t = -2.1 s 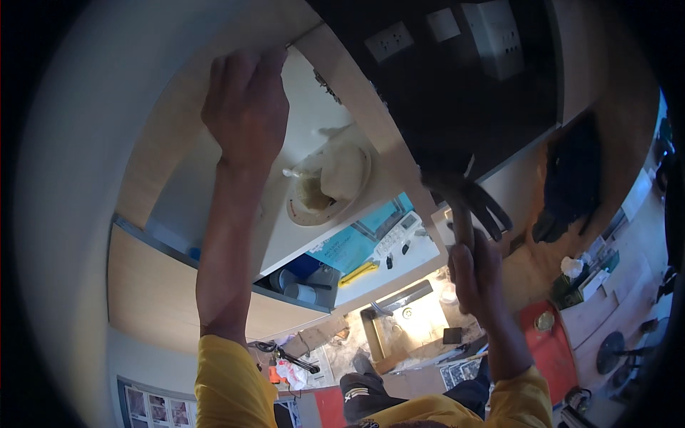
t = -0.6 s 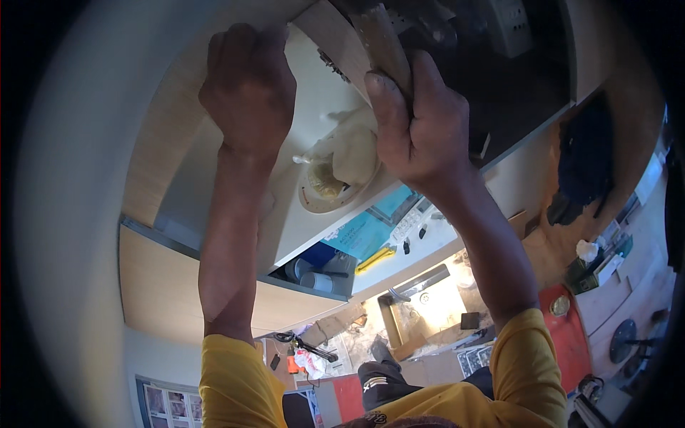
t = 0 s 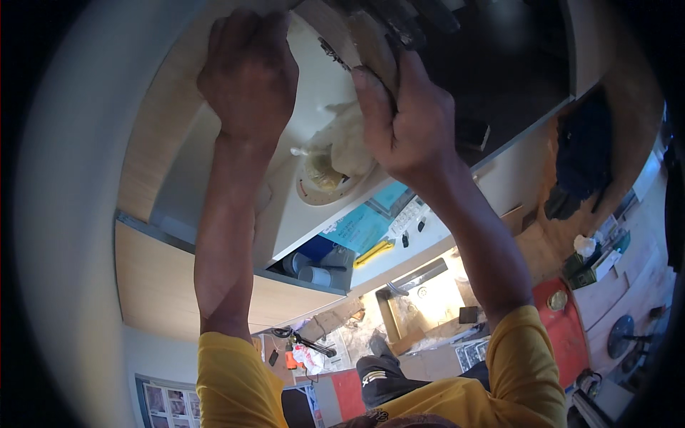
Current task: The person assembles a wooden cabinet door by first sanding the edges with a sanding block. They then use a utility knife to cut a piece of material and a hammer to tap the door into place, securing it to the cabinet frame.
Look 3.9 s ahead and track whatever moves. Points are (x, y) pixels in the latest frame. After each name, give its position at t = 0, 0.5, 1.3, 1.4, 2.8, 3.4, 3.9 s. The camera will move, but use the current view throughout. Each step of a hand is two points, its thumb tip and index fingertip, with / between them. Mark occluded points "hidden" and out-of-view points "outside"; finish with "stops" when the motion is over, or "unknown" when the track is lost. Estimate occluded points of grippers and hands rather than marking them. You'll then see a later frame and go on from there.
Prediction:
claw hammer with wooden handle: (372, 48) (367, 38) (354, 25) (350, 20) (531, 139) (504, 102) hidden
slim dark utility knife: hidden hidden hidden hidden hidden (404, 336) (417, 344)
left hand: (278, 24)/(276, 29) (282, 21)/(276, 28) (278, 23)/(280, 19) (279, 23)/(279, 20) outside (411, 329)/(412, 326) (419, 348)/(418, 346)
right hand: (344, 75)/(371, 72) (340, 68)/(366, 63) (336, 57)/(366, 55) (336, 57)/(367, 54) (521, 146)/(522, 149) (497, 97)/(498, 95) outside

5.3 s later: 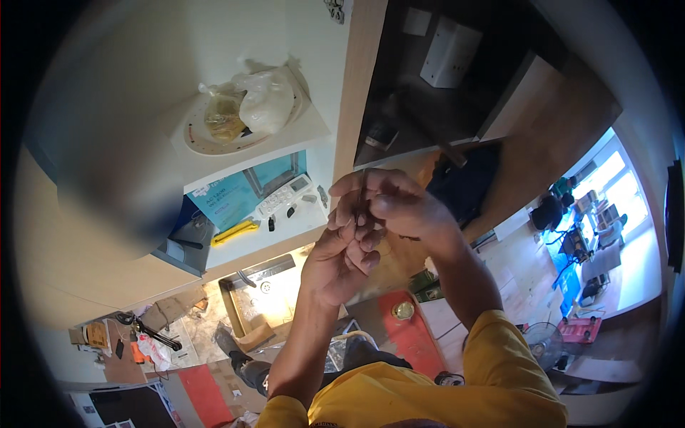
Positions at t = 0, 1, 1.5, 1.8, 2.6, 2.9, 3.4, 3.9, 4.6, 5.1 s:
slim dark utility knife: (362, 201) hidden hidden hidden hidden hidden hidden outside outside outside
left hand: (339, 223)/(350, 213) (371, 79)/(329, 42) (369, 80)/(330, 42) (370, 79)/(330, 40) (369, 80)/(329, 43) (370, 78)/(330, 40) (370, 80)/(329, 42) (372, 79)/(336, 42) stops
right hand: (370, 196)/(337, 195) outside outside outside outside outside outside outside outside outside

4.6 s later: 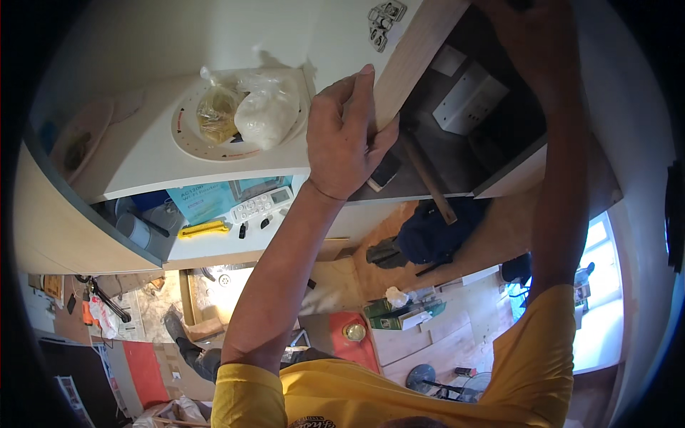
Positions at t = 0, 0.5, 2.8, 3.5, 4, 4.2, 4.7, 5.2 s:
claw hammer with wooden handle: (422, 172) (422, 172) (404, 155) (454, 192) (490, 121) (466, 95) (470, 81) (414, 233)
left hand: (391, 118)/(368, 66) (391, 118)/(368, 67) (393, 15)/outside (192, 129)/(185, 96) (174, 120)/(156, 94) (176, 119)/(156, 92) (182, 116)/(165, 92) (196, 154)/(193, 126)
right hand: outside outside (396, 157)/(402, 156) (423, 204)/(431, 204) (451, 115)/(463, 117) (441, 87)/(459, 86) (439, 90)/(455, 87) (385, 250)/(395, 240)

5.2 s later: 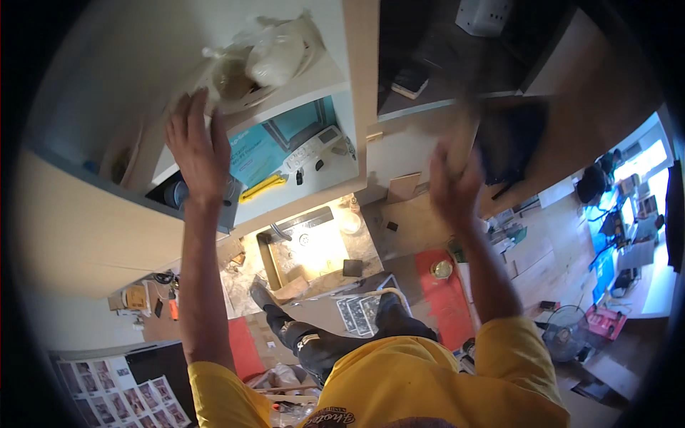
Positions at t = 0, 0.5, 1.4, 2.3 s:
claw hammer with wooden handle: (463, 134) (445, 255) (430, 82) (430, 82)
left hand: (221, 116)/(209, 94) (406, 185)/(405, 178) (185, 99)/(177, 97) (180, 103)/(172, 95)
right hand: (436, 156)/(445, 145) (446, 263)/(450, 253) (430, 41)/(431, 39) (471, 76)/(466, 63)

